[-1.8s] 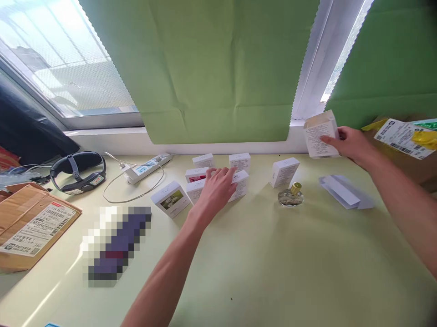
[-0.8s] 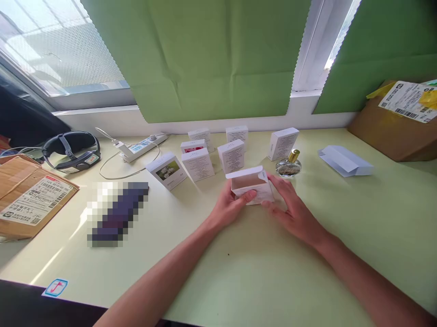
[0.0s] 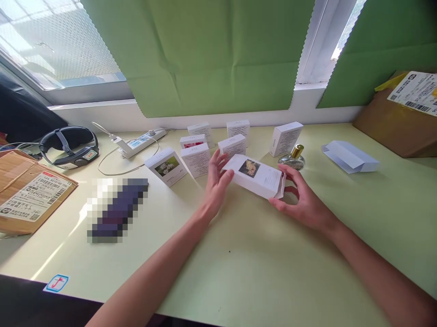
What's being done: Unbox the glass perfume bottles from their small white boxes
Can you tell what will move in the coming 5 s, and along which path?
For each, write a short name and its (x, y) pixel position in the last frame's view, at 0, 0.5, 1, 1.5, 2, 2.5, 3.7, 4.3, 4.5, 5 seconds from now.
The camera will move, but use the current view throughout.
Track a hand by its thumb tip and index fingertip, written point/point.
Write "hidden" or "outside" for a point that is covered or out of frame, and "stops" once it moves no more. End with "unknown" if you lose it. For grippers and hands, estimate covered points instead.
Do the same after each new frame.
white perfume box with yellow flower picture: (254, 176) (258, 195) (258, 200) (259, 199) (258, 200) (261, 205) (261, 204) (262, 207) (266, 214) (251, 218)
white cardboard insert: (350, 156) (350, 156) (350, 156) (350, 156) (350, 156) (350, 156) (350, 156) (350, 157) (373, 149) (354, 144)
left hand: (234, 170)/(226, 150) (267, 218)/(261, 172) (270, 222)/(270, 179) (270, 222)/(269, 180) (270, 222)/(270, 184) (273, 230)/(276, 186) (269, 228)/(279, 193) (255, 193)/(249, 181) (256, 195)/(247, 178) (238, 187)/(244, 177)
right hand: (272, 199)/(278, 167) (280, 196)/(270, 175) (278, 193)/(266, 180) (279, 193)/(266, 182) (277, 194)/(267, 183) (278, 199)/(266, 188) (297, 204)/(286, 183) (354, 166)/(362, 156) (386, 160)/(392, 156) (384, 145)/(372, 151)

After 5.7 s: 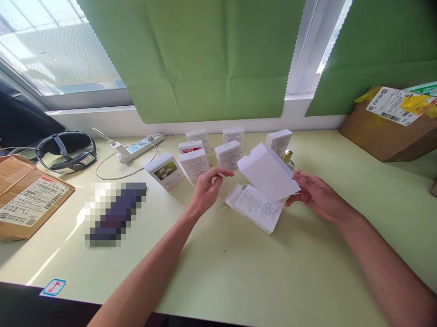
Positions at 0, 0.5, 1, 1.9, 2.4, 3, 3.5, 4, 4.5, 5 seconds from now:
white perfume box with yellow flower picture: (255, 208) (255, 208) (260, 207) (246, 183) (252, 189) (253, 196) stops
white cardboard insert: (268, 173) (258, 185) (280, 170) (305, 188) (308, 165) (251, 154) (248, 165) (247, 167) (250, 166) (254, 176)
left hand: (224, 179)/(235, 177) (254, 192)/(250, 177) (249, 197)/(239, 199) (241, 187)/(246, 172) (247, 191)/(250, 169) (248, 192)/(246, 171) (248, 190)/(245, 172) (241, 185)/(245, 172) (240, 185)/(241, 164) (243, 190)/(243, 168)
right hand: (294, 175)/(283, 180) (279, 198)/(264, 182) (289, 178)/(279, 168) (333, 166)/(288, 166) (313, 175)/(300, 165) (266, 176)/(262, 154) (263, 179)/(259, 172) (261, 185)/(260, 178) (267, 172)/(258, 160) (274, 171)/(268, 162)

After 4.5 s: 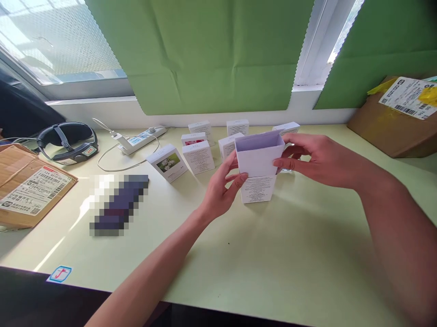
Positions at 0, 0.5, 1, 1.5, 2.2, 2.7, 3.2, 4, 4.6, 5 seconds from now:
white perfume box with yellow flower picture: (258, 189) (260, 190) (260, 189) (259, 187) (258, 187) (254, 191) stops
white cardboard insert: (259, 155) (265, 167) (263, 173) (260, 178) (259, 180) (257, 181) (252, 181) hidden hidden hidden
glass perfume bottle with gold cap: (288, 158) (288, 158) (288, 158) (288, 158) (288, 158) (288, 158) (288, 159) (258, 158) (254, 166) (252, 168)
left hand: (245, 178)/(246, 157) (248, 183)/(248, 161) (245, 180)/(249, 165) (247, 182)/(244, 161) (253, 180)/(254, 169) (246, 171)/(244, 162) (246, 173)/(244, 180) (241, 170)/(242, 181) (237, 168)/(241, 180) (235, 168)/(243, 180)
right hand: (275, 165)/(264, 152) (283, 163)/(275, 154) (274, 166)/(270, 171) (270, 172)/(270, 177) (267, 175)/(270, 181) (302, 138)/(300, 139) (289, 162)/(290, 158) (270, 170)/(272, 159) (265, 172)/(268, 164) (261, 173)/(262, 168)

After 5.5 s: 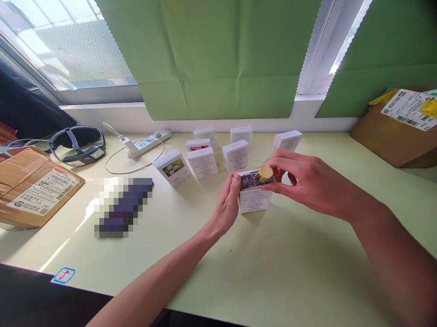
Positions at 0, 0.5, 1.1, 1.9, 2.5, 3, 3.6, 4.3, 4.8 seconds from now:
white perfume box with yellow flower picture: (255, 197) (256, 198) (258, 197) (255, 192) (255, 193) (255, 194) (256, 191) (255, 188) (254, 193)
glass perfume bottle with gold cap: (256, 179) (260, 180) (258, 177) (255, 177) (253, 177) (254, 177) (253, 177) (251, 184) (243, 184)
left hand: (238, 175)/(251, 177) (250, 189)/(250, 173) (254, 193)/(244, 182) (254, 190)/(252, 174) (250, 189)/(251, 171) (253, 190)/(253, 173) (249, 187)/(249, 173) (252, 189)/(252, 172) (240, 184)/(245, 171)
right hand: (264, 187)/(266, 182) (268, 188)/(271, 183) (262, 182)/(266, 180) (259, 181)/(253, 176) (255, 179)/(249, 173) (249, 178)/(246, 178) (270, 184)/(265, 187) (264, 193)/(264, 200) (269, 184)/(266, 188)

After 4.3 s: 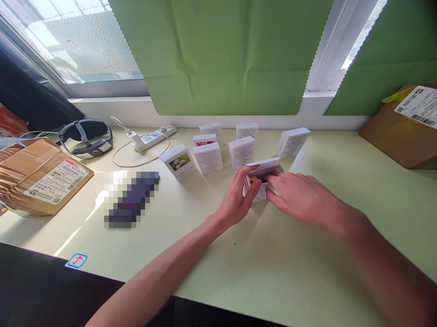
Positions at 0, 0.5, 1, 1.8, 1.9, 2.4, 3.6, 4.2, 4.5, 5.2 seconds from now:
white perfume box with yellow flower picture: (262, 183) (260, 189) (261, 190) (259, 189) (258, 190) (260, 190) (263, 192) (264, 193) (266, 191) (262, 192)
left hand: (258, 184)/(259, 168) (247, 179)/(252, 167) (260, 180)/(259, 170) (250, 178)/(255, 166) (250, 180)/(256, 169) (250, 180)/(251, 180) (255, 186)/(265, 183) (257, 192)/(265, 190) (261, 195)/(264, 192) (260, 197)/(267, 189)
right hand: (270, 189)/(270, 197) (277, 180)/(273, 184) (277, 178)/(269, 185) (270, 178)/(259, 172) (270, 174)/(258, 172) (269, 187)/(256, 175) (270, 184)/(257, 173) (272, 182)/(257, 175) (271, 183)/(258, 177) (267, 181)/(254, 182)

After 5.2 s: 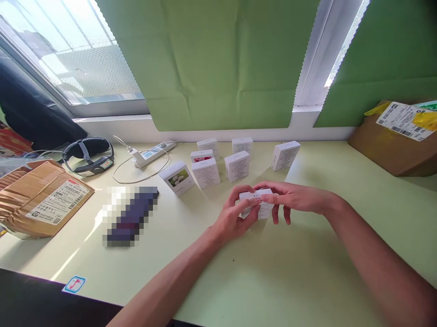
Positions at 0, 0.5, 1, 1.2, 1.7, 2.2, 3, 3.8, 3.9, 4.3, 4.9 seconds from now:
white perfume box with yellow flower picture: (257, 204) (256, 200) (267, 168) stops
left hand: (255, 210)/(261, 203) (250, 198)/(247, 180) (240, 189)/(240, 177) (239, 188)/(239, 178) (159, 169)/(139, 153) (176, 177)/(165, 170) (186, 169)/(177, 167) (189, 170)/(180, 170) (189, 170)/(180, 171) (188, 170)/(181, 171) (188, 170)/(179, 168)
right hand: (261, 197)/(250, 196) (265, 193)/(257, 186) (271, 164)/(272, 158) (281, 161)/(284, 154) (320, 143)/(327, 136) (308, 150)/(318, 138) (307, 169)/(312, 164) (308, 178)/(309, 176) stops

